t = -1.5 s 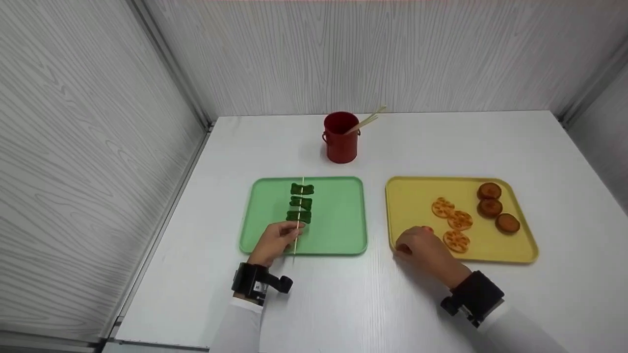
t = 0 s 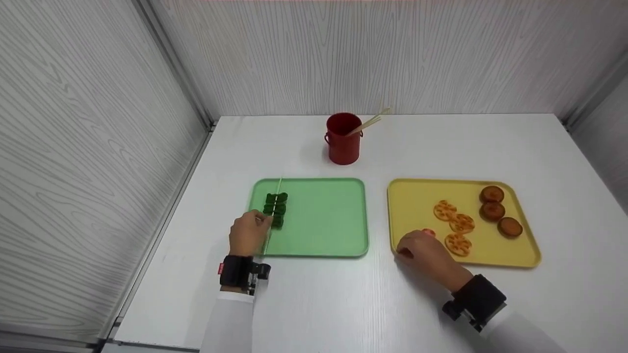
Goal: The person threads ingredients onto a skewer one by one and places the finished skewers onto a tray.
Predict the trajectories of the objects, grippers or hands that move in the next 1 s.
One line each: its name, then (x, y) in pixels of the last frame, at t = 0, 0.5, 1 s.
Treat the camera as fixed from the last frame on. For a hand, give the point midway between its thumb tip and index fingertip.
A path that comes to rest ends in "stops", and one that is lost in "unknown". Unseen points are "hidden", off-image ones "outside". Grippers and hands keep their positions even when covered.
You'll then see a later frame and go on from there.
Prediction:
left hand: (267, 214) (304, 178) (339, 151)
right hand: (395, 247) (390, 245) (385, 229)

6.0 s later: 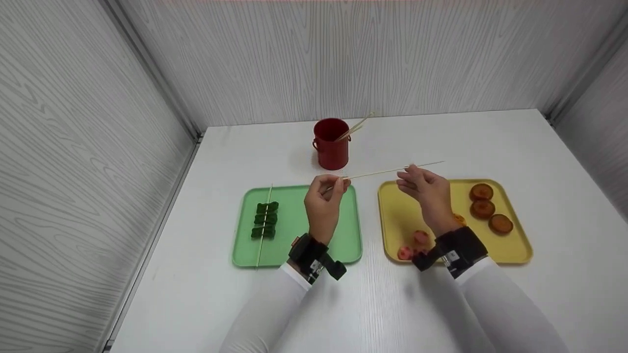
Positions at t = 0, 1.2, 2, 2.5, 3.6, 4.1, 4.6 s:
bamboo skewer: (385, 172) (402, 194) (398, 201) (397, 202) (377, 194) (372, 195) (372, 199)
left hand: (337, 175) (373, 215) (387, 233) (389, 237) (372, 226) (369, 228) (368, 232)
right hand: (403, 163) (408, 165) (394, 171) (391, 175) (405, 206) (412, 225) (409, 234)

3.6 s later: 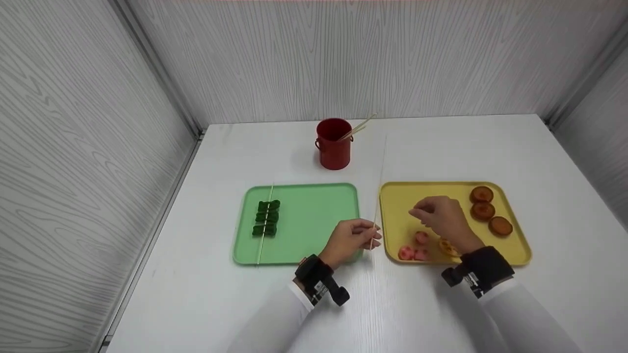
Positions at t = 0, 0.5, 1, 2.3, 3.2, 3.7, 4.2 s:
bamboo skewer: (379, 194) (374, 195) (374, 199) (384, 205) (398, 207) (409, 213) (408, 212)
pink meatball: (421, 238) (421, 238) hidden hidden (441, 171) (448, 168) (443, 172)
left hand: (374, 226) (370, 228) (369, 232) (372, 237) (368, 240) (371, 245) (371, 245)
right hand: (407, 207) (413, 226) (410, 235) (412, 193) (442, 160) (449, 159) (444, 162)

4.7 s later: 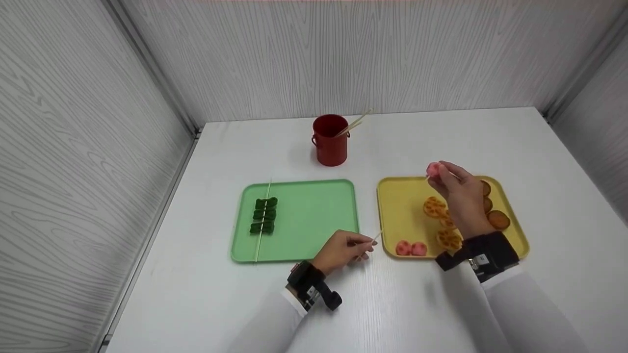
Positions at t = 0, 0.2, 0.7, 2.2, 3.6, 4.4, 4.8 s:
bamboo skewer: (403, 206) (402, 206) (399, 206) (383, 205) stops
pink meatball: (434, 170) (431, 171) (413, 189) (376, 217) stops
pink meatball: (403, 248) (403, 248) (403, 248) (403, 248) (403, 248) (401, 247) (400, 232)
left hand: (369, 241) (370, 240) (372, 234) (368, 225) stops
right hand: (434, 161) (430, 163) (413, 180) (375, 208) (393, 236) (396, 244) (394, 228)

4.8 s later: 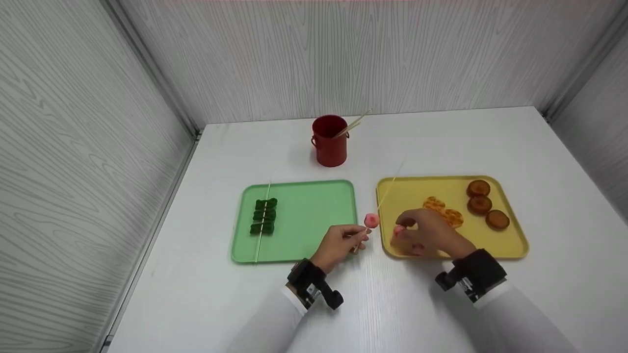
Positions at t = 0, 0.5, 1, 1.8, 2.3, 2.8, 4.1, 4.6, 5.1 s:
bamboo skewer: (380, 206) (379, 206) (380, 207) (381, 208) (382, 209) (386, 209) (401, 210) stops
pink meatball: (372, 221) (371, 221) (371, 222) (370, 224) (371, 226) (373, 228) (378, 234) stops
pink meatball: (399, 231) (406, 204) (417, 188) (422, 188) (427, 184) (437, 179) (443, 169) (442, 172) (431, 179)
right hand: (393, 228) (399, 198) (414, 178) (420, 178) (424, 173) (433, 169) (443, 163) (440, 164) (433, 170)

